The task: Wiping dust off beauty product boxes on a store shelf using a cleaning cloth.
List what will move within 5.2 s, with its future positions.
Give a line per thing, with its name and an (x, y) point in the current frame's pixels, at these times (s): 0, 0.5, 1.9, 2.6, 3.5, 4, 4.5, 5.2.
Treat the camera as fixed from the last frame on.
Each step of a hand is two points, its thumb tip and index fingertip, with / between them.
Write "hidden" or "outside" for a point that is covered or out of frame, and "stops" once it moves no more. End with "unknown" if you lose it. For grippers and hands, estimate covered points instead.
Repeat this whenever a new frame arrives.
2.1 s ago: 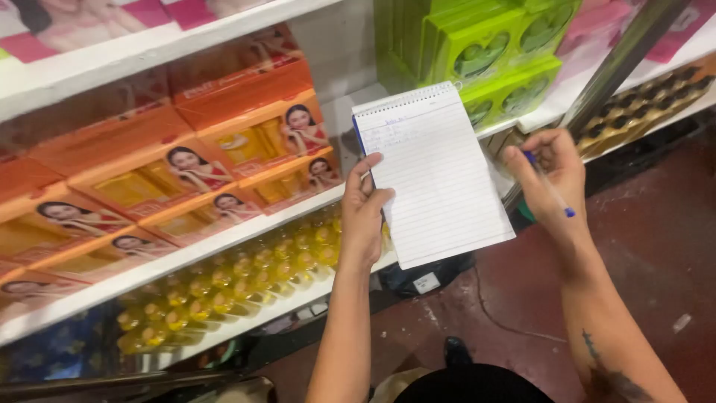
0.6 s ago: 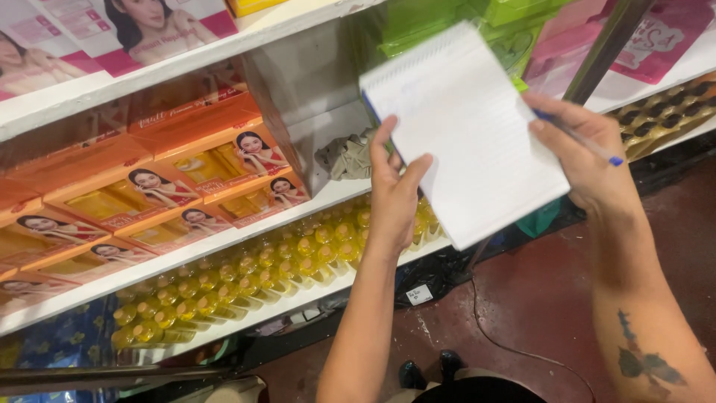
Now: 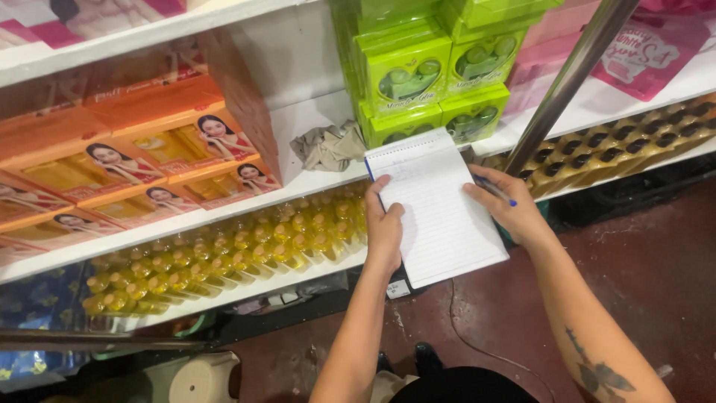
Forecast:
white spiral notepad: (436, 208) (395, 179) (5, 132) outside outside outside outside outside
blue ballpoint pen: (493, 190) (467, 168) (46, 169) outside outside outside outside outside
left hand: (400, 208)/(389, 178) (351, 190)/(333, 159) outside outside outside outside (3, 118)/outside (81, 142)/(21, 99)
right hand: (466, 189)/(467, 170) (432, 163)/(428, 136) (112, 182)/(44, 134) outside outside outside outside (122, 118)/(108, 82)

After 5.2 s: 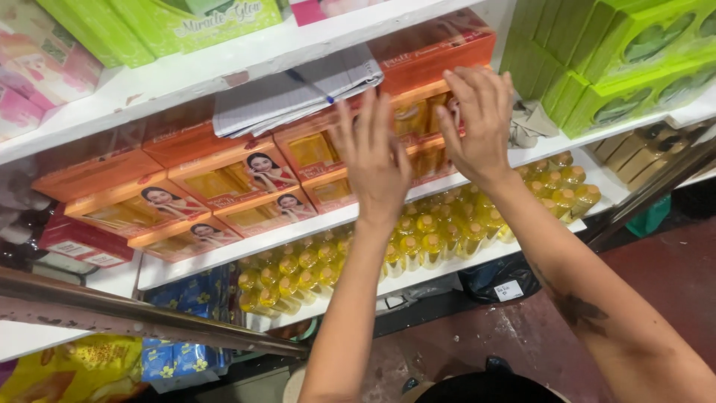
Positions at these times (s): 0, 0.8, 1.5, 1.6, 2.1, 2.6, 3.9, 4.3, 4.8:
beige cleaning cloth: (530, 123) (530, 123) (530, 123) (530, 123) (530, 123) (530, 123) (522, 154) (530, 186) (520, 166)
left hand: (391, 132)/(385, 91) (285, 113)/(259, 105) (293, 117)/(254, 94) (294, 120)/(257, 96) (366, 145)/(321, 106) (529, 145)/(512, 106) (518, 181)/(511, 150) (523, 164)/(498, 135) (476, 159)/(451, 107)
right hand: (439, 106)/(449, 72) (401, 142)/(393, 105) (320, 129)/(287, 88) (324, 128)/(290, 87) (375, 139)/(354, 93) (534, 131)/(544, 86) (537, 155)/(544, 145) (555, 130)/(543, 139) (534, 127)/(536, 121)

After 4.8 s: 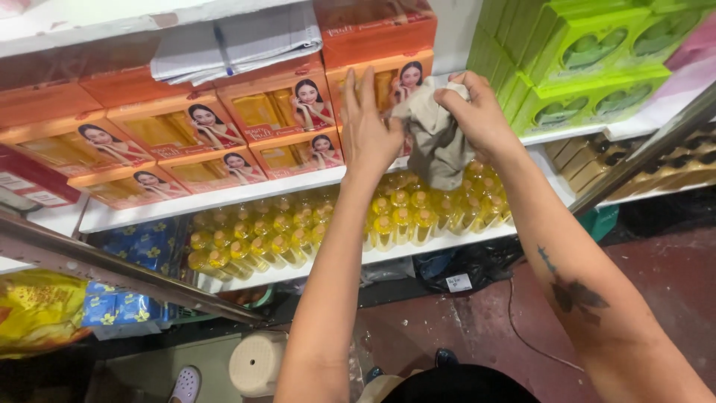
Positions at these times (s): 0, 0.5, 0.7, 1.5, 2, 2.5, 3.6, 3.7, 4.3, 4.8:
beige cleaning cloth: (434, 134) (432, 120) (433, 116) (428, 118) (430, 121) (433, 122) (447, 141) (451, 146) (490, 153) (416, 181)
orange beauty set box: (375, 25) (375, 25) (375, 25) (381, 24) (382, 24) (391, 28) (406, 54) (410, 62) (425, 169) (429, 197)
left hand: (391, 121)/(366, 64) (370, 79)/(345, 13) (364, 74)/(342, 10) (363, 75)/(348, 27) (362, 85)/(337, 27) (371, 73)/(336, 31) (369, 84)/(383, 73) (369, 91)/(384, 83) (380, 160)/(411, 159) (381, 195)/(404, 197)
right hand: (440, 92)/(446, 88) (424, 69)/(449, 22) (416, 66)/outside (413, 71)/(426, 17) (412, 77)/(430, 10) (429, 77)/(440, 16) (455, 110)/(470, 66) (458, 120)/(471, 80) (508, 97)/(535, 98) (424, 203)/(410, 179)

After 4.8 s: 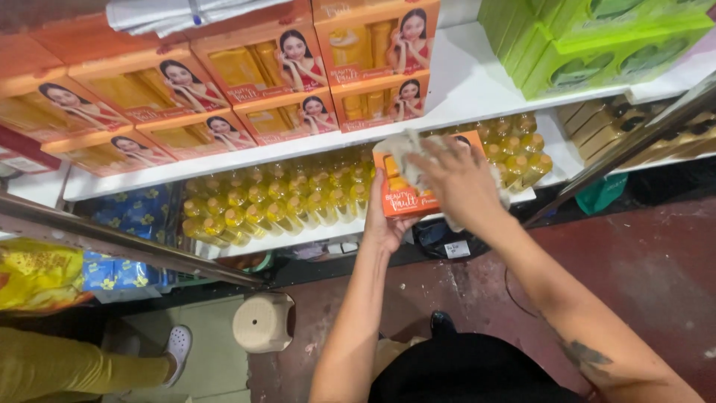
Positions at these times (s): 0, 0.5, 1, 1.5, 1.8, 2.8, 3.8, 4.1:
beige cleaning cloth: (416, 157) (484, 198) (415, 192) (404, 225) (425, 209) (390, 204) (464, 171) (406, 166)
orange beauty set box: (431, 174) (420, 185) (429, 178) (426, 191) (424, 185) (418, 185) (426, 173) (403, 186)
left hand: (377, 172)/(403, 173) (377, 181)/(403, 182) (380, 187)/(399, 182) (375, 188)/(406, 189) (377, 184)/(403, 184) (361, 190)/(388, 185) (399, 186)/(394, 182) (383, 185)/(419, 175)
right hand: (425, 183)/(410, 155) (473, 149)/(454, 138) (400, 225)/(406, 162) (420, 228)/(402, 213) (437, 199)/(418, 180) (398, 230)/(384, 203) (437, 185)/(469, 144) (395, 213)/(424, 157)

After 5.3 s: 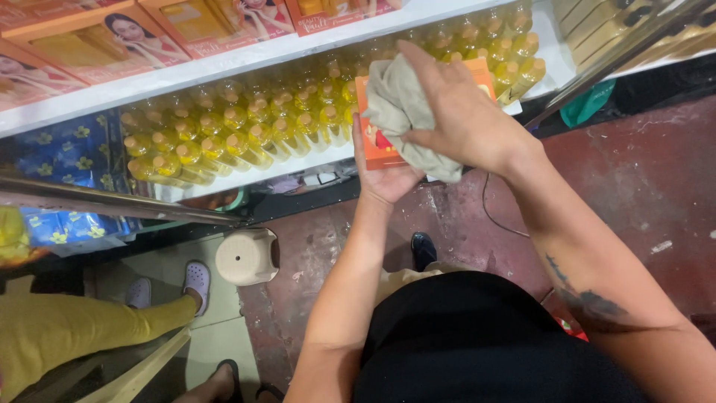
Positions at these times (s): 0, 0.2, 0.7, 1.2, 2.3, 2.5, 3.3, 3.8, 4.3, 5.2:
beige cleaning cloth: (405, 112) (412, 110) (439, 90) (389, 114) (518, 70) (472, 96) (636, 46) outside outside outside
orange beauty set box: (423, 112) (424, 113) (421, 107) (454, 102) (433, 79) (429, 70) outside outside outside outside
left hand: (350, 114)/(409, 92) (352, 110)/(398, 85) (355, 111)/(396, 94) (366, 118)/(387, 96) (351, 86)/(399, 64) (394, 58)/(418, 51) (510, 30)/(480, 10) outside outside outside
right hand: (405, 142)/(406, 46) (408, 126)/(418, 71) (442, 120)/(447, 74) (396, 149)/(393, 98) (518, 70)/(516, 46) (486, 83)/(483, 62) (625, 26)/outside (536, 17)/outside outside outside

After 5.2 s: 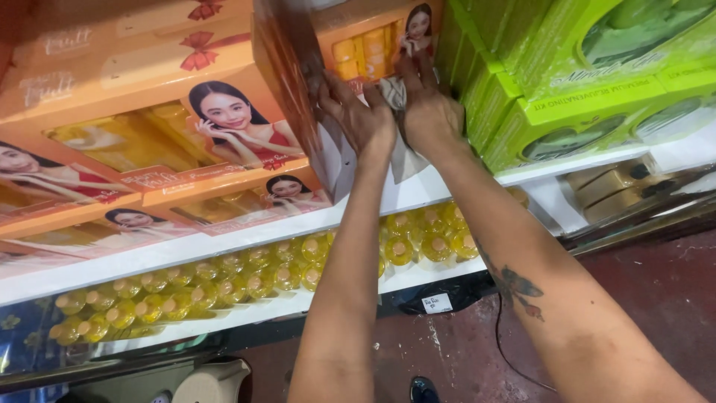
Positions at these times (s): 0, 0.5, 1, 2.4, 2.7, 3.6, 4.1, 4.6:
beige cleaning cloth: (396, 106) (392, 100) (434, 236) (446, 386) (451, 388) (295, 343) (370, 309) (290, 318)
orange beauty set box: (378, 43) (373, 38) (397, 45) (397, 45) (397, 45) hidden hidden hidden
orange beauty set box: (168, 132) (168, 132) (168, 132) (330, 324) (327, 331) (326, 333) (325, 319) (332, 313)
left hand: (367, 83)/(323, 70) (378, 98)/(357, 80) (413, 261)/(391, 230) (216, 352)/(266, 301) (240, 339)/(286, 310) (242, 323)/(284, 299) (238, 311)/(283, 290) (243, 309)/(280, 283)
right hand: (407, 100)/(405, 57) (399, 105)/(406, 56) (457, 244)/(440, 199) (458, 351)/(452, 307) (456, 372)/(459, 323) (317, 370)/(295, 320) (384, 312)/(370, 271) (322, 337)/(286, 295)

